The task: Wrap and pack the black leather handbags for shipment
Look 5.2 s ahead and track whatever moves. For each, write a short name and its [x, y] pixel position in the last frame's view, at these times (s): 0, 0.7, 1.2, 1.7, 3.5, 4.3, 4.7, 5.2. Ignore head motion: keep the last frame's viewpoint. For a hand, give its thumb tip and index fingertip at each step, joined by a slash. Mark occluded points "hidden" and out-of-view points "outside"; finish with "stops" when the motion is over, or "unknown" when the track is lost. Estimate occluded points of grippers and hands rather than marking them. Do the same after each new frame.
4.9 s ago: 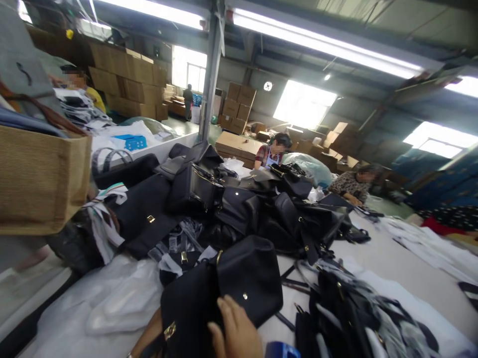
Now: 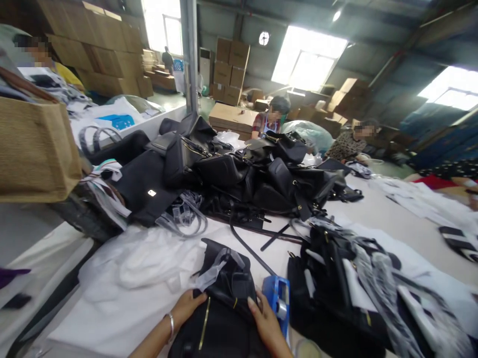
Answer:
black leather handbag with gold zipper and clasp: [218, 318] [221, 317] [233, 243] stops
black leather strap: [238, 296] [233, 279] [224, 250] [244, 246] [262, 237] [261, 232] [260, 224] [263, 228]
left hand: [210, 292]/[210, 294] [223, 290]/[231, 274] [224, 243]/[228, 260] [241, 254]/[240, 244] [247, 244]/[244, 250] [242, 239]/[240, 244] [241, 237]/[242, 238] [267, 237]/[263, 237]
right hand: [251, 297]/[250, 288] [240, 295]/[237, 302] [234, 263]/[229, 248] [240, 254]/[235, 248] [270, 221]/[269, 225] [278, 227]/[278, 233] [282, 210]/[277, 216] [270, 208]/[266, 214]

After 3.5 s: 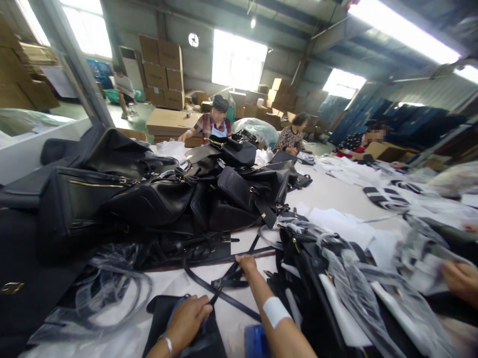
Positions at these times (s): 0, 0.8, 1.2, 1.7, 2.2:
black leather strap: [228, 278] [226, 270] [222, 262] [224, 275] [214, 271]
left hand: [208, 305]/[206, 317] [200, 297]/[201, 303] [199, 295]/[202, 294] [231, 290]/[227, 286] [217, 264]/[218, 271]
right hand: [235, 249]/[236, 254] [246, 252]/[248, 260] [244, 233]/[241, 244] [228, 242]/[226, 249] [224, 293]/[222, 279]

